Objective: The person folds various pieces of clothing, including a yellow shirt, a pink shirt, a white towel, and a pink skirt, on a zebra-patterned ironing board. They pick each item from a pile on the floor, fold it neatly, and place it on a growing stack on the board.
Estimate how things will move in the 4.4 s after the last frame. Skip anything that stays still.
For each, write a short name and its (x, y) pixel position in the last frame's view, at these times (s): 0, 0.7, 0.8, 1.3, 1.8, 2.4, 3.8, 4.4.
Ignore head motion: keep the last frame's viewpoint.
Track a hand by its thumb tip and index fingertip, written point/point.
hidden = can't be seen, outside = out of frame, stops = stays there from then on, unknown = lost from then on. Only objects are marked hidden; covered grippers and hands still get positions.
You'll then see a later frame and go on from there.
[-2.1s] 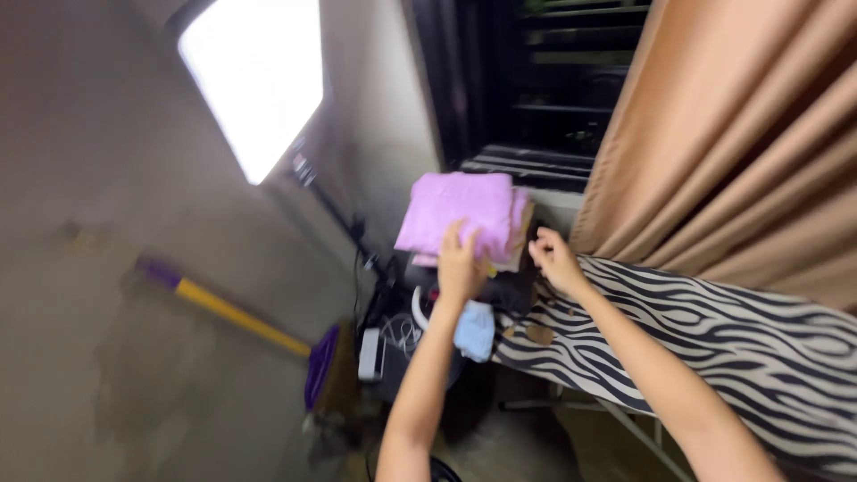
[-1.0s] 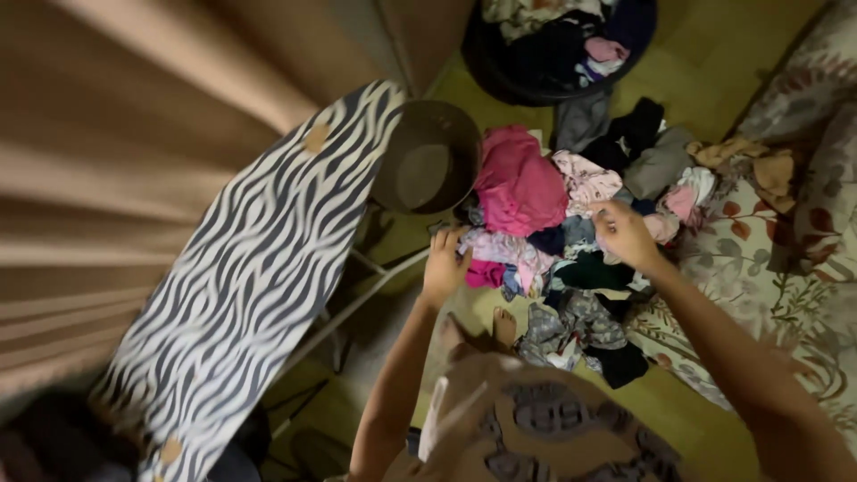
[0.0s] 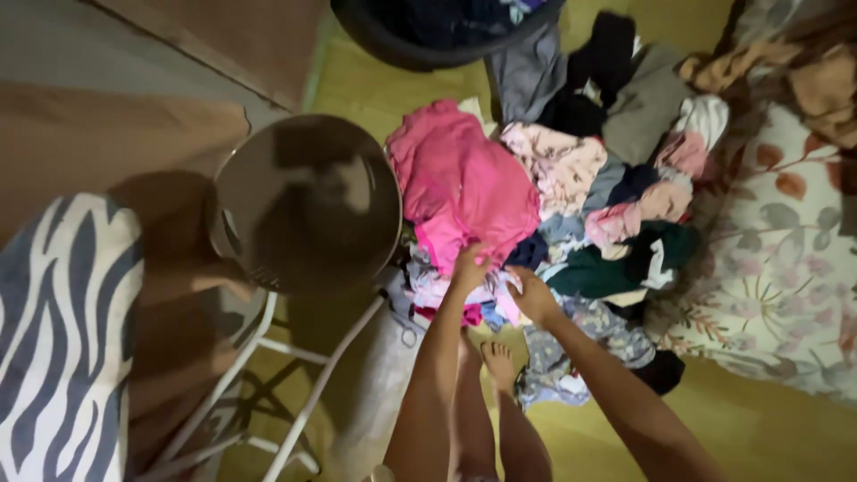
bright pink shirt with white swoosh: (462, 185) (454, 178) (451, 187) (336, 333) outside outside outside outside
left hand: (493, 253)/(490, 240) (487, 247)/(481, 239) (503, 261)/(503, 259) outside unknown
right hand: (508, 284)/(509, 268) (499, 285)/(502, 263) (496, 295)/(508, 269) (392, 379)/(411, 332) outside outside outside outside

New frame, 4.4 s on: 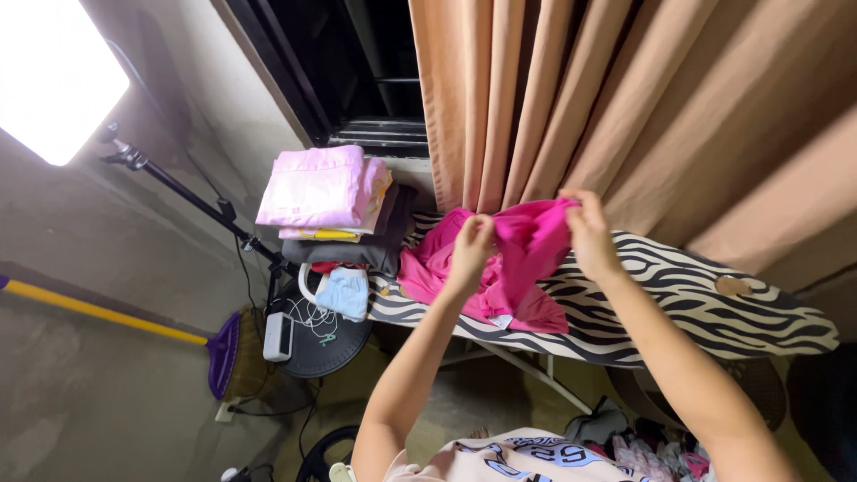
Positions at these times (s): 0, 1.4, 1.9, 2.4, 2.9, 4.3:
bright pink shirt with white swoosh: (498, 265) (553, 280) (535, 282) (543, 265) (514, 290) (528, 268)
left hand: (493, 221)/(497, 222) (528, 270)/(533, 246) (517, 230)/(525, 221) (490, 232)/(503, 232) (507, 220)/(519, 222) (527, 205)/(515, 203)
right hand: (570, 209)/(561, 194) (635, 218)/(620, 212) (574, 259)/(569, 250) (594, 225)/(607, 200) (527, 251)/(540, 213) (596, 161)/(577, 169)

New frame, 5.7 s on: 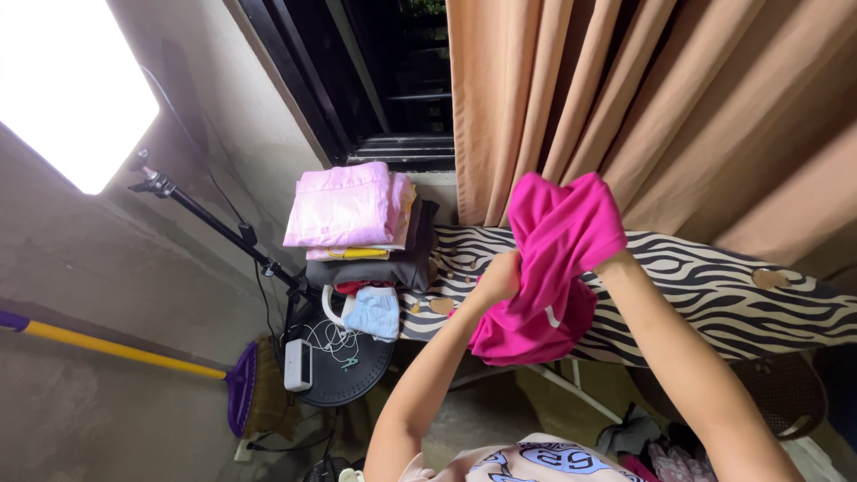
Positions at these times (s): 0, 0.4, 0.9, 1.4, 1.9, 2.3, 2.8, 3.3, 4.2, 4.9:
bright pink shirt with white swoosh: (549, 270) (544, 265) (512, 259) (512, 287) (516, 278) (515, 283) (520, 275) (535, 284) (547, 300) (540, 280)
left hand: (522, 263)/(532, 251) (529, 235)/(539, 229) (443, 191)/(441, 181) (530, 282)/(529, 258) (508, 204)/(517, 198) (490, 234)/(508, 250) (475, 206)/(521, 211) (530, 229)/(542, 231) (579, 272)/(573, 248) (488, 264)/(478, 246)
right hand: (582, 192)/(563, 198) (586, 178)/(556, 189) (558, 268)/(563, 237) (550, 244)/(542, 235) (546, 247)/(550, 237) (579, 220)/(574, 219) (533, 270)/(541, 269) (598, 209)/(568, 210) (582, 266)/(570, 253) (618, 241)/(602, 241)

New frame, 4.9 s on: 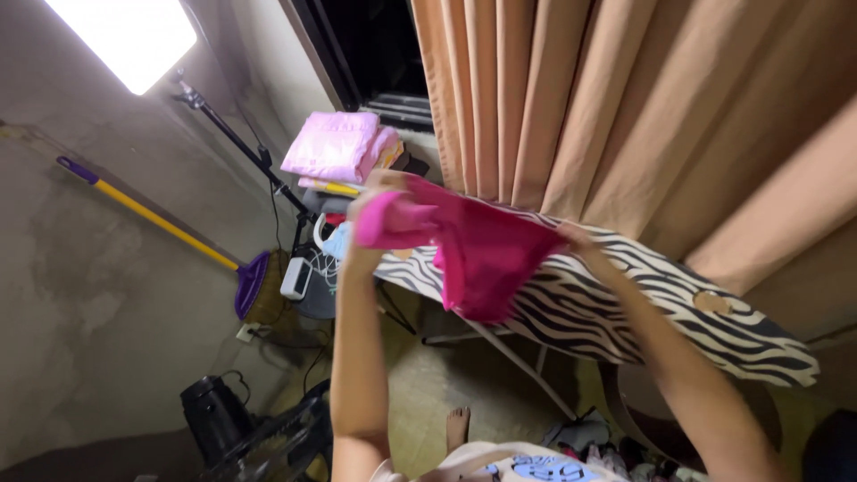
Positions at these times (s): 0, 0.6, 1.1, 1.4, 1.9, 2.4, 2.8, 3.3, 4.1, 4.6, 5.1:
bright pink shirt with white swoosh: (475, 248) (543, 273) (554, 295) (544, 283) (546, 281) (557, 274) (565, 281) (570, 289) (532, 299) (460, 329) (443, 366)
left hand: (418, 216)/(411, 197) (421, 175)/(422, 169) (582, 321)/(583, 304) (585, 313)/(589, 295) (624, 250)/(614, 258) (589, 285)/(593, 280) (513, 248)/(508, 244) (517, 252)/(509, 240) (371, 220)/(378, 218) (363, 411)/(365, 415) (381, 401)/(387, 405)
right hand: (568, 229)/(554, 226) (669, 237)/(668, 231) (638, 306)/(640, 297) (628, 343)/(632, 334) (681, 276)/(655, 287) (696, 269)/(696, 247) (685, 319)/(679, 312) (657, 346)/(662, 331) (696, 269)/(698, 261) (526, 237)/(521, 229) (534, 233)/(532, 226)

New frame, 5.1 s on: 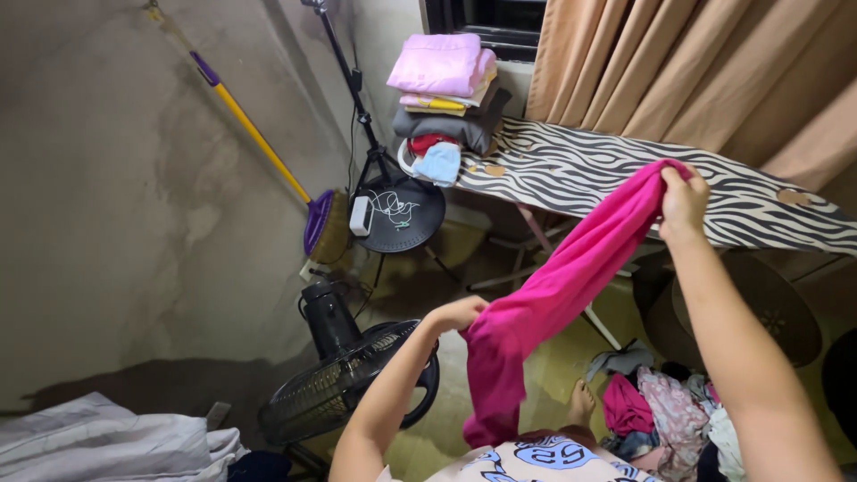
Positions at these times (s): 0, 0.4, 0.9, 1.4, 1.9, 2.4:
bright pink shirt with white swoosh: (562, 288) (605, 259) (636, 273) (677, 309) (682, 287) (649, 245)
left hand: (492, 322)/(495, 326) (478, 264)/(470, 264) (496, 233)/(488, 236) (531, 280)/(537, 266) (539, 245)/(531, 237) (500, 145)/(493, 148)
right hand: (668, 166)/(665, 160) (737, 187)/(739, 182) (790, 227)/(791, 222) outside outside outside

